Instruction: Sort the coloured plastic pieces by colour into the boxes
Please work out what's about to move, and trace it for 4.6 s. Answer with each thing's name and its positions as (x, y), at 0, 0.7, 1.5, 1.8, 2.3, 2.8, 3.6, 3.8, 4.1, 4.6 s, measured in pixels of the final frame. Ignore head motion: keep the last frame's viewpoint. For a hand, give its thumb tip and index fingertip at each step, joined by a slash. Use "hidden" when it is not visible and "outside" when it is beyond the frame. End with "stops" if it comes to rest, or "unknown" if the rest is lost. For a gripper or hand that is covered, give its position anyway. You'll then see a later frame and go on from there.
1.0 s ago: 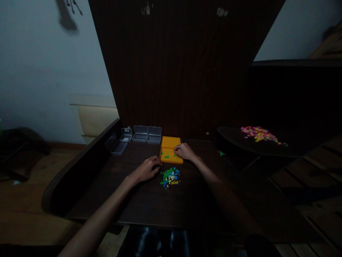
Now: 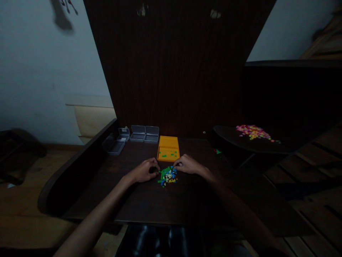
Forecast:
small green plastic piece: (159, 171) (164, 156) (163, 151) hidden hidden hidden hidden hidden hidden hidden
small green plastic piece: hidden (174, 169) (174, 150) (173, 151) (174, 151) (172, 151) hidden hidden hidden hidden
left hand: (157, 173)/(160, 172) (163, 156)/(163, 157) (161, 150)/(164, 150) (160, 153)/(162, 154) (161, 165)/(164, 165) (159, 170)/(163, 171) stops
right hand: (176, 168)/(173, 168) (175, 170)/(174, 170) (175, 150)/(174, 151) (175, 152)/(173, 153) (177, 152)/(173, 151) (174, 152)/(171, 151) (172, 150)/(171, 151) (171, 150)/(170, 151) (170, 150)/(170, 153) (174, 154)/(170, 153)

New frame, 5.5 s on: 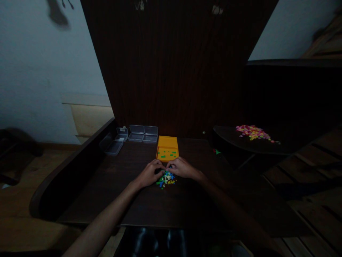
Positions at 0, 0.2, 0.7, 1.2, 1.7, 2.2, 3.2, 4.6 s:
small green plastic piece: hidden hidden (163, 170) (164, 168) (161, 155) (164, 151) (163, 153) hidden
small green plastic piece: hidden hidden (166, 169) (168, 166) (172, 153) (170, 151) (168, 154) hidden
left hand: (165, 172)/(167, 172) (165, 172)/(167, 172) (164, 171)/(165, 171) (163, 170)/(165, 168) (160, 156)/(161, 152) (161, 154)/(164, 155) (161, 155)/(163, 155) (161, 167)/(165, 168)
right hand: (167, 170)/(166, 170) (167, 171)/(166, 170) (167, 172)/(165, 171) (170, 168)/(168, 168) (171, 155)/(172, 154) (171, 155)/(169, 153) (170, 154)/(166, 155) (174, 169)/(169, 170)

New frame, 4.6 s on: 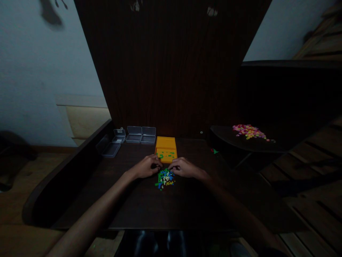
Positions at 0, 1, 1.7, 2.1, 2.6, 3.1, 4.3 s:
right hand: (173, 170)/(168, 171) (177, 173)/(172, 173) (177, 173)/(175, 173) (177, 170)/(176, 171) (179, 169)/(176, 169) (177, 169)/(176, 169) (176, 168)/(171, 168)

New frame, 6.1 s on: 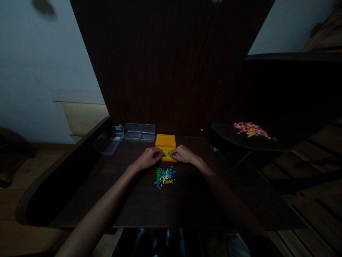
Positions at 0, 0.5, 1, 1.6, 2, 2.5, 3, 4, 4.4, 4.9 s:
small green plastic piece: hidden hidden hidden hidden hidden hidden (170, 171) (172, 155) (172, 151) (171, 152)
left hand: (160, 158)/(163, 157) (158, 169)/(160, 170) (156, 168)/(158, 169) (155, 168)/(157, 169) (155, 167)/(156, 169) (156, 166)/(156, 169) (156, 165)/(156, 168) (157, 166)/(157, 168) (156, 163)/(156, 165) (156, 162)/(156, 163)
right hand: (173, 156)/(169, 157) (171, 169)/(165, 168) (170, 169)/(167, 170) (170, 169)/(166, 170) (172, 168)/(167, 169) (173, 171)/(166, 171) (172, 172)/(168, 173) (172, 156)/(171, 156) (173, 153)/(171, 153) (174, 153)/(170, 154)

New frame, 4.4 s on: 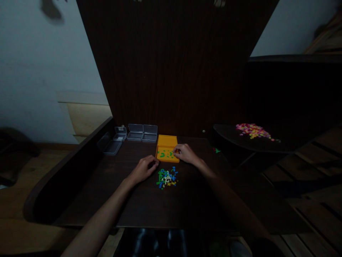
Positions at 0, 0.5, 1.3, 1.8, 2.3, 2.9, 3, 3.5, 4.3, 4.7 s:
left hand: (158, 164)/(159, 165) (158, 162)/(159, 163) (158, 162)/(160, 163) (161, 156)/(164, 156) (164, 155)/(166, 155) (165, 155)/(167, 155) (165, 156)/(167, 155) (160, 149)/(164, 146) (160, 159)/(160, 153) (161, 165)/(163, 166)
right hand: (175, 154)/(173, 154) (176, 154)/(173, 154) (174, 154)/(172, 153) (177, 158)/(174, 159) (173, 171)/(170, 170) (174, 172)/(171, 171) (174, 172)/(171, 170) (176, 170)/(172, 169) (174, 172)/(171, 171) (173, 172)/(170, 173)

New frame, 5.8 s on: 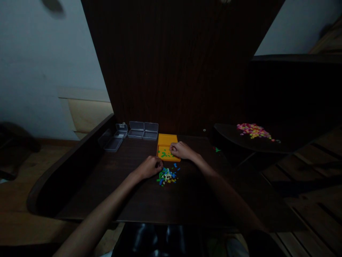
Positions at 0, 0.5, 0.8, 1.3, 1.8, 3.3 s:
left hand: (160, 167)/(162, 169) (161, 167)/(162, 169) (161, 165)/(162, 167) (159, 154)/(160, 157) (158, 153)/(160, 156) (157, 172)/(159, 173)
right hand: (173, 151)/(170, 151) (169, 151)/(167, 151) (172, 151)/(169, 151) (175, 171)/(172, 170) (174, 165)/(172, 166) (171, 172)/(166, 172)

